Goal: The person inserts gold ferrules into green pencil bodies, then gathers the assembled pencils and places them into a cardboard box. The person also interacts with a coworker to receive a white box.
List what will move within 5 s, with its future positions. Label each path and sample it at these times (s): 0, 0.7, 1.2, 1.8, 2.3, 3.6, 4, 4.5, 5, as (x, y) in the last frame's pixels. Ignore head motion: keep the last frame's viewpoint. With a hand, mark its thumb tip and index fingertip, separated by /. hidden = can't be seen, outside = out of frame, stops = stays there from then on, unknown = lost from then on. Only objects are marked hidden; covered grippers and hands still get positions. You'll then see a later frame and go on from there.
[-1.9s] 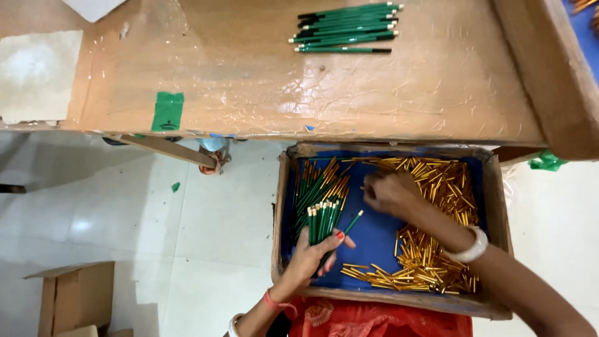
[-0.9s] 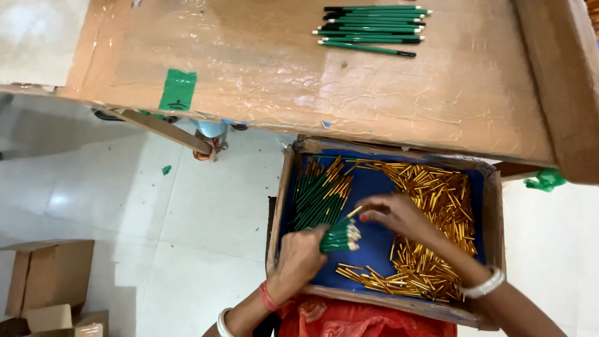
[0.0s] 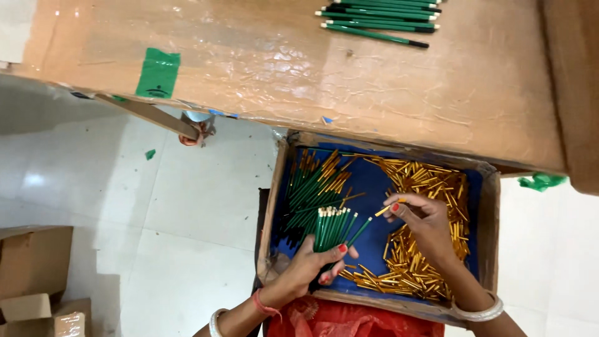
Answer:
bunch of green pencil bodies: (329, 234) (329, 230) (317, 219) (301, 224) (313, 216) (337, 231) (341, 236) (320, 221) (328, 226)
gold ferrule: (386, 210) (374, 218) hidden hidden hidden hidden hidden hidden hidden
gold ferrule: hidden hidden hidden hidden hidden (395, 217) (384, 224) hidden hidden
left hand: (346, 245)/(353, 257) (344, 246)/(349, 254) (297, 233)/(305, 202) (317, 230)/(326, 217) (330, 221)/(339, 228) (359, 247)/(366, 264) (353, 254)/(358, 257) (321, 244)/(332, 230) unknown
right hand: (393, 206)/(386, 203) (382, 209)/(376, 209) (351, 164)/(344, 156) (386, 174)/(385, 165) (358, 163)/(354, 154) (409, 206)/(399, 205) (394, 216)/(387, 215) (372, 167)/(372, 154) (387, 189)/(385, 179)

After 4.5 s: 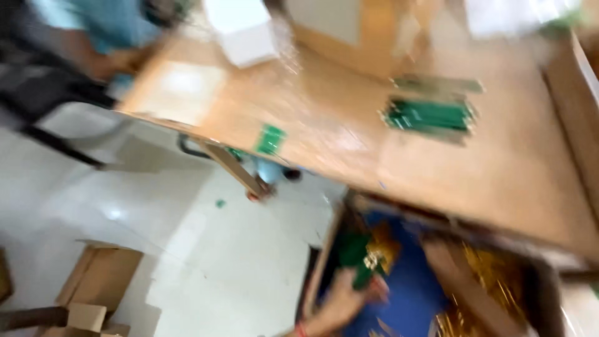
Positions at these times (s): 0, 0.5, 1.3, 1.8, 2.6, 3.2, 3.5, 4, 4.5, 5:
bunch of green pencil bodies: (365, 271) (373, 275) (389, 284) (386, 281) (366, 267) (381, 277) (382, 278) (378, 296) (370, 283) (378, 280)
gold ferrule: hidden hidden hidden hidden hidden (437, 283) (438, 283) (422, 280) hidden hidden
right hand: (421, 233)/(421, 221) (434, 256)/(432, 246) (462, 279)/(449, 277) (456, 282)/(446, 278) (427, 264)/(431, 261) (450, 276)/(443, 273) (450, 277)/(443, 273) (433, 273)/(427, 272) (432, 242)/(427, 231) (447, 254)/(439, 245)

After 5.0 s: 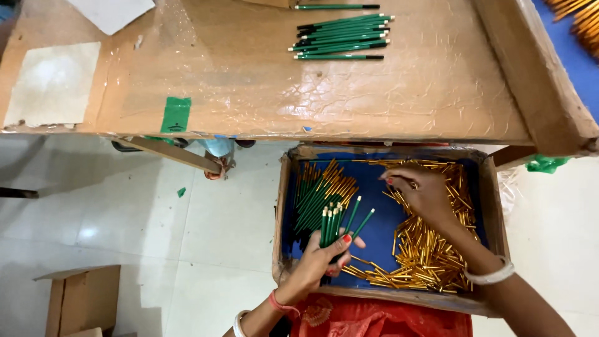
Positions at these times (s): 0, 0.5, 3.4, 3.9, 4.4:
bunch of green pencil bodies: (330, 230) (334, 229) (314, 191) (326, 223) (336, 226)
left hand: (351, 236)/(359, 246) (356, 237)/(364, 249) (323, 185)/(328, 188) (353, 230)/(357, 233) (348, 239)/(356, 241)
right hand: (393, 183)/(385, 177) (400, 198)/(395, 193) unknown

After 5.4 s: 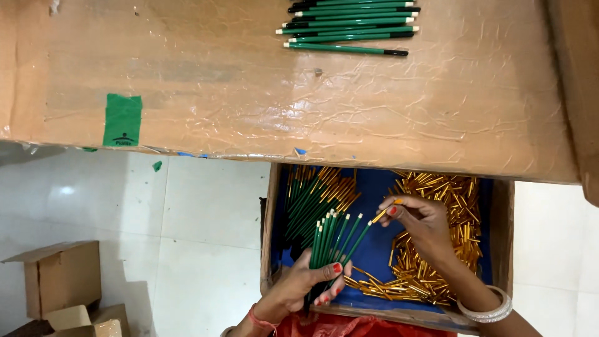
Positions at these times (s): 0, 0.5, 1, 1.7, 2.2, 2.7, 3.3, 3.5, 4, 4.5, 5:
bunch of green pencil bodies: (326, 243) (333, 251) (306, 219) (299, 221) (311, 226) (316, 235) (323, 243) (322, 241) (324, 232) (333, 251) (339, 249)
left hand: (342, 262)/(347, 273) (317, 261)/(328, 245) (311, 228)/(320, 238) (313, 237)/(323, 230) (320, 240)/(331, 238) (328, 248)/(338, 256) (336, 260)/(342, 269) (335, 259)/(341, 267) (315, 245)/(327, 242) (348, 258)/(354, 258) (349, 263)/(358, 272)
right hand: (391, 207)/(384, 204) (372, 212)/(368, 209) (346, 165)/(337, 147) (380, 201)/(380, 191) (374, 183)/(363, 174) (383, 199)/(381, 187) (377, 208)/(370, 203) (373, 211)/(367, 208) (369, 207)/(365, 204) (389, 202)/(395, 198) (397, 218)/(393, 212)

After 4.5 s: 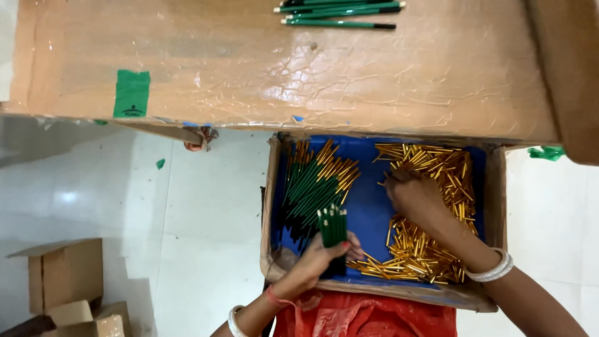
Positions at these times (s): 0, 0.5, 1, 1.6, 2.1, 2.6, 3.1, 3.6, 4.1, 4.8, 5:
bunch of green pencil bodies: (333, 234) (339, 229) (341, 232) (330, 221) (356, 175) (368, 174) (346, 201) (347, 183) (344, 207) (335, 217) (337, 219)
gold ferrule: hidden (388, 200) (380, 206) (371, 207) hidden hidden hidden hidden hidden hidden hidden
left hand: (348, 241)/(353, 241) (348, 242)/(357, 251) (351, 246)/(357, 256) (321, 230)/(336, 226) (363, 169)/(363, 187) (371, 165)/(365, 189) (359, 204)/(360, 222) (361, 192)/(361, 195) (355, 220)/(358, 236) (347, 228)/(350, 248) (349, 229)/(350, 252)
right hand: (387, 188)/(393, 184) (394, 199)/(390, 194) (389, 200)/(381, 198) (379, 202)/(373, 200) (375, 206)/(371, 191) (375, 216)/(375, 207) (378, 204)/(373, 193) (383, 194)/(383, 190) (395, 197)/(388, 186) (397, 194)/(393, 185) (395, 191)/(390, 186)

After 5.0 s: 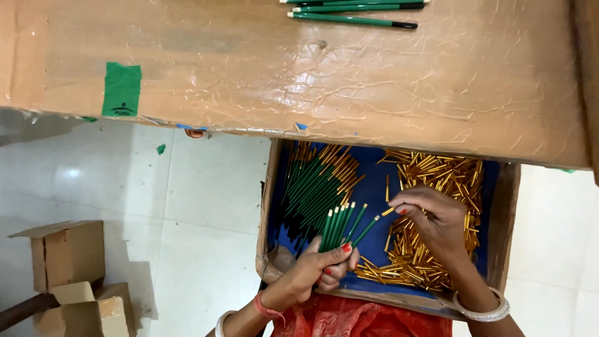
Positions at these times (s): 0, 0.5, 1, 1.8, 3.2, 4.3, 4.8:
bunch of green pencil bodies: (336, 230) (337, 232) (347, 242) (323, 224) (324, 222) (324, 231) (330, 234)
gold ferrule: (389, 212) (386, 220) (373, 219) hidden hidden hidden hidden
left hand: (347, 243)/(348, 266) (350, 246)/(347, 268) (321, 248)/(332, 234) (334, 234)/(342, 259) (341, 238)/(351, 263) (343, 242)/(352, 259) (342, 245)/(349, 253)
right hand: (399, 205)/(394, 199) (398, 209)/(393, 207) (376, 215)/(373, 208) (396, 199)/(391, 192) (401, 209)/(400, 203) (403, 206)/(397, 202) (392, 211)/(389, 208)

